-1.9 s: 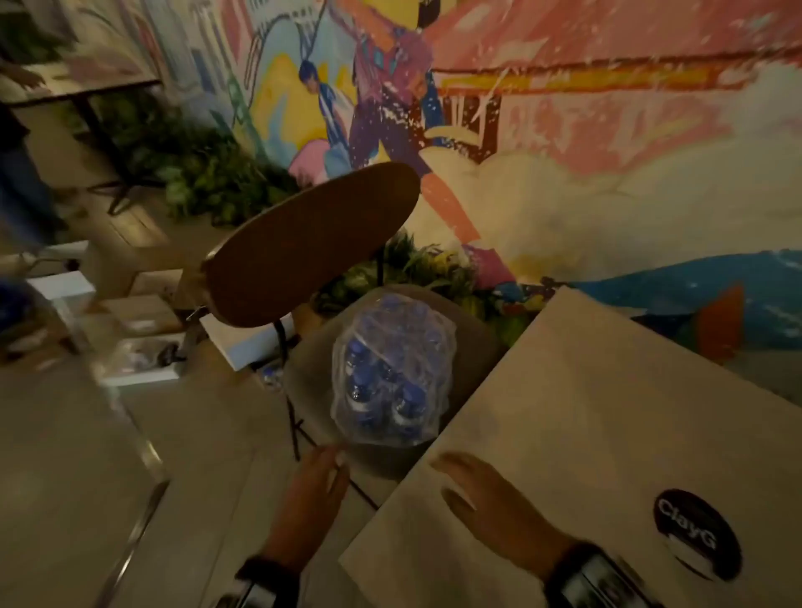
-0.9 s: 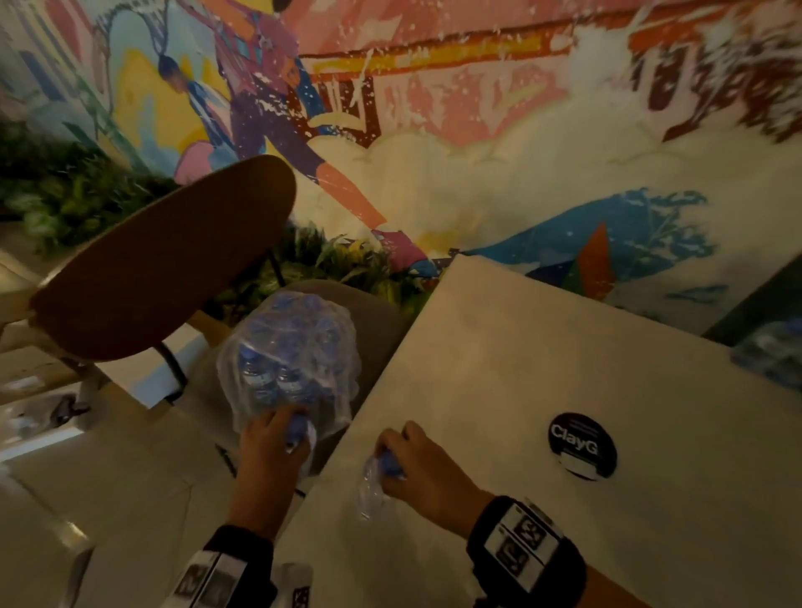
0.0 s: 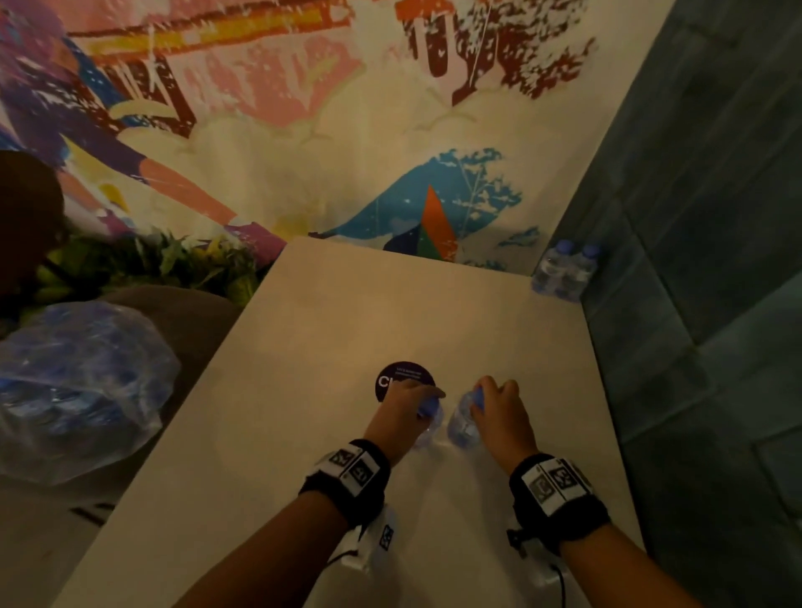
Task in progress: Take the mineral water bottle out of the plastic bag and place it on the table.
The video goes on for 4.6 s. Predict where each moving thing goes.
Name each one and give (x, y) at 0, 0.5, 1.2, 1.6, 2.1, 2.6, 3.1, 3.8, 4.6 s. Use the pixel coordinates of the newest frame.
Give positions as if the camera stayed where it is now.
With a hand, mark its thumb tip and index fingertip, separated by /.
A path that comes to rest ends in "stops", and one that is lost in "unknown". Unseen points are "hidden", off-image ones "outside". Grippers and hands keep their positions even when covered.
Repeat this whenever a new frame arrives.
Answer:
small water bottle with blue cap: (465, 419) (451, 410) stops
small water bottle with blue cap: hidden hidden hidden hidden (82, 419) (179, 448) (400, 468) stops
small water bottle with blue cap: hidden hidden hidden hidden (80, 398) (231, 466) (440, 471) (421, 455) (421, 455)
left hand: (425, 415)/(442, 396) (339, 429)/(339, 402) (10, 407)/(14, 388) (77, 393)/(55, 358) (61, 419)/(58, 400) (159, 456)/(164, 427) (371, 475)/(389, 448) (139, 423)/(138, 401) (27, 418)/(33, 396)
right hand: (473, 403)/(479, 392) (432, 377)/(450, 340) (47, 462)/(39, 428) (73, 409)/(82, 363) (87, 411)/(87, 396) (243, 474)/(250, 454) (457, 475)/(464, 456) (231, 420)/(245, 386) (107, 355)/(92, 324)

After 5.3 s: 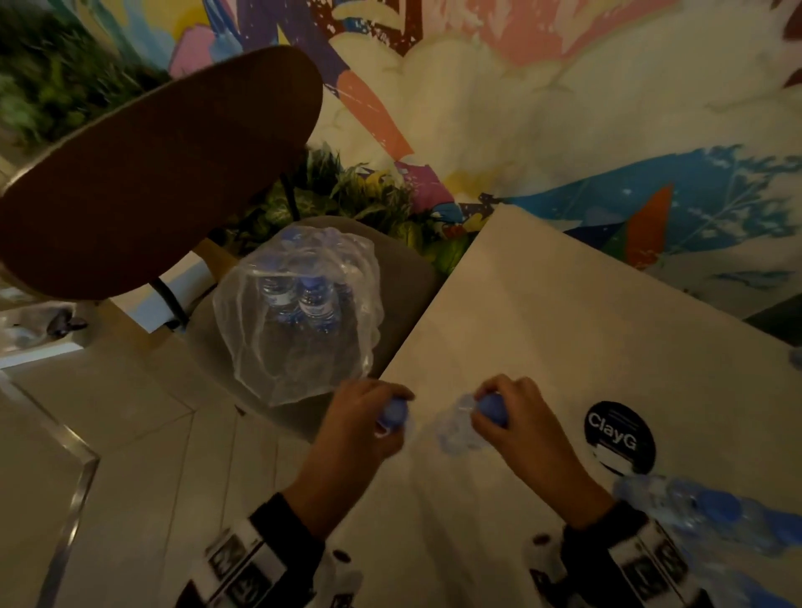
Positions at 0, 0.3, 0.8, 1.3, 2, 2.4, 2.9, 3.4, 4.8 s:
small water bottle with blue cap: (392, 416) (516, 464) (523, 465) stops
small water bottle with blue cap: (469, 421) (583, 464) hidden hidden hidden (606, 462) stops
small water bottle with blue cap: (279, 296) (279, 296) (279, 296) (278, 308) (277, 323) (310, 388) (513, 545) (548, 534) hidden
small water bottle with blue cap: (317, 302) (317, 302) (317, 302) hidden hidden (388, 452) (611, 582) (595, 549) hidden
left hand: (406, 434)/(416, 402) (517, 477)/(533, 454) (444, 414)/(434, 375) (278, 286)/(277, 269) (284, 334)/(287, 314) (320, 405)/(326, 372) (507, 568)/(532, 551) (545, 543)/(566, 533) (297, 280)/(305, 278)
right hand: (471, 420)/(475, 403) (602, 456)/(612, 446) (526, 396)/(549, 357) (286, 304)/(286, 274) (313, 319)/(315, 305) (382, 463)/(384, 436) (593, 590)/(601, 570) (585, 544)/(596, 530) (317, 282)/(322, 238)

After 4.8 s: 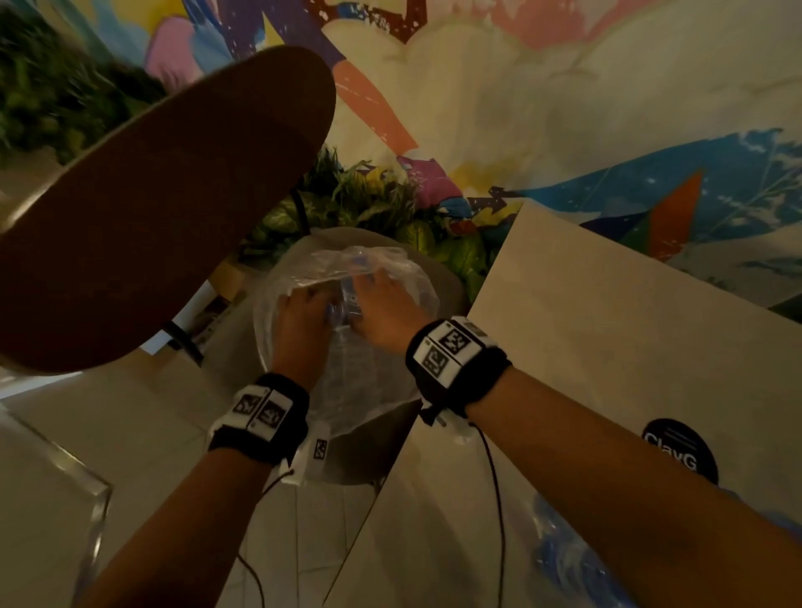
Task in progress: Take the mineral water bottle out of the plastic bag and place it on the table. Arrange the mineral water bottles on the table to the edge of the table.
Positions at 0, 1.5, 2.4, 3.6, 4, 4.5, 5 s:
small water bottle with blue cap: outside outside outside outside (775, 534) outside outside
small water bottle with blue cap: (333, 310) (497, 518) (591, 460) (603, 456) (603, 456) hidden hidden
small water bottle with blue cap: (355, 291) (649, 511) (637, 465) (651, 467) (651, 467) hidden hidden
left hand: (328, 315)/(336, 311) (500, 563)/(508, 495) (589, 465)/(609, 445) outside outside/(799, 499) outside outside
right hand: (351, 316)/(352, 264) (676, 514)/(693, 504) (656, 458)/(654, 445) outside outside outside outside

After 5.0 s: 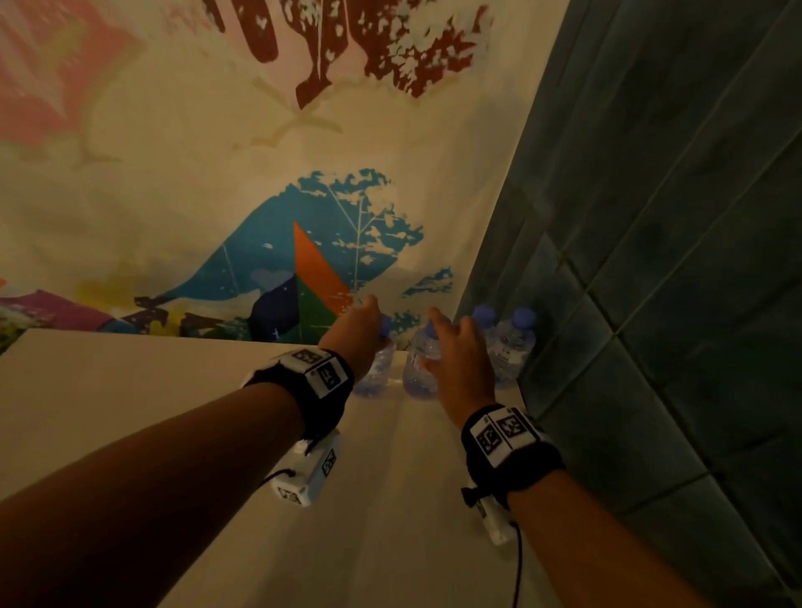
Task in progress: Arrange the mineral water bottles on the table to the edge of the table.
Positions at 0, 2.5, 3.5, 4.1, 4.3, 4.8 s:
small water bottle with blue cap: (375, 357) (393, 344) stops
small water bottle with blue cap: (424, 361) (433, 348) stops
small water bottle with blue cap: hidden (239, 537) (307, 352) stops
small water bottle with blue cap: hidden (367, 495) (343, 349) stops
left hand: (390, 340)/(375, 324) (225, 562)/(217, 522) (315, 331)/(294, 313) (271, 421)/(250, 378) (209, 514)/(195, 433) unknown
right hand: (429, 358)/(433, 309) (339, 520)/(377, 454) (328, 347)/(332, 333) (310, 453)/(344, 372) (289, 578)/(327, 459) outside

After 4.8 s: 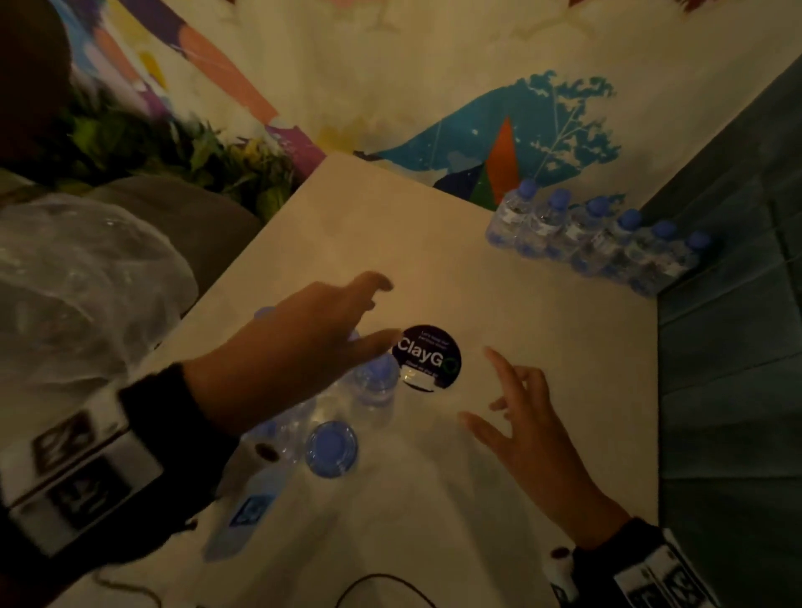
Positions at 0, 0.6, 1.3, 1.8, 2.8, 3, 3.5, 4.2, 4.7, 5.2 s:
small water bottle with blue cap: hidden (285, 385) (285, 385) (285, 385) (285, 385) (285, 385) (285, 385) (283, 388) (357, 422) (557, 283)
small water bottle with blue cap: (375, 376) (375, 376) (375, 376) (375, 376) (375, 376) (375, 376) (375, 376) (377, 375) (476, 402) (599, 294)
small water bottle with blue cap: hidden (270, 435) (499, 414) (615, 306) (647, 270) stops
small water bottle with blue cap: (331, 449) (322, 453) (581, 424) (668, 321) (677, 293) stops
left hand: (407, 339)/(401, 284) (295, 462)/(272, 405) (522, 454)/(537, 396) (636, 317)/(634, 280) (658, 286)/(650, 250) (642, 309)/(631, 276) (490, 470)/(491, 421) (299, 428)/(269, 382) (374, 440)/(357, 403) (570, 303)/(554, 269)
right hand: (462, 418)/(488, 349) (319, 485)/(330, 421) (546, 433)/(577, 404) (644, 321)/(674, 311) (661, 297)/(716, 288) (651, 319)/(710, 309) (506, 438)/(541, 398) (355, 395)/(372, 352) (449, 412)/(476, 379) (581, 293)/(623, 275)

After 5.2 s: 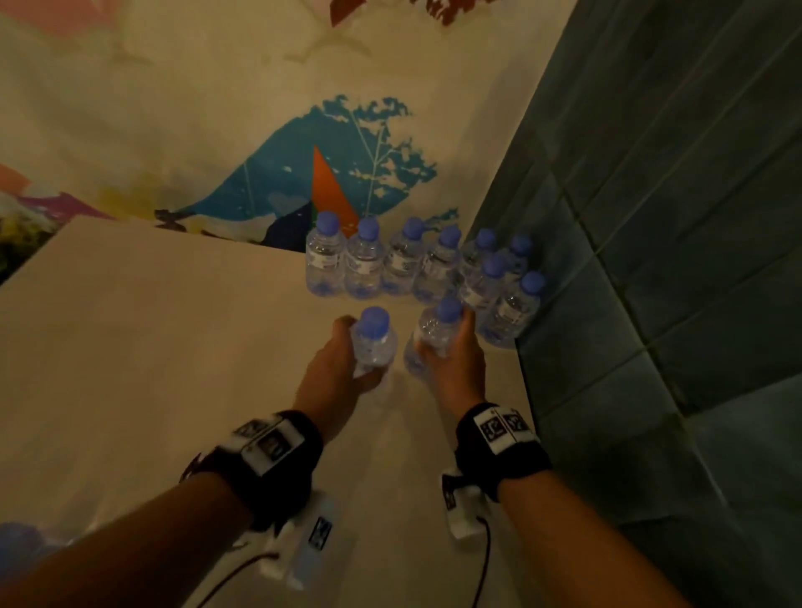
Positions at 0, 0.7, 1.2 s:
small water bottle with blue cap: (372, 341) (411, 281) (401, 282)
small water bottle with blue cap: (435, 333) (446, 292) (440, 292)
left hand: (394, 362)/(367, 321) (425, 295)/(405, 256) (397, 348)/(374, 311)
right hand: (416, 337)/(454, 304) (430, 305)/(469, 274) (407, 362)/(446, 320)

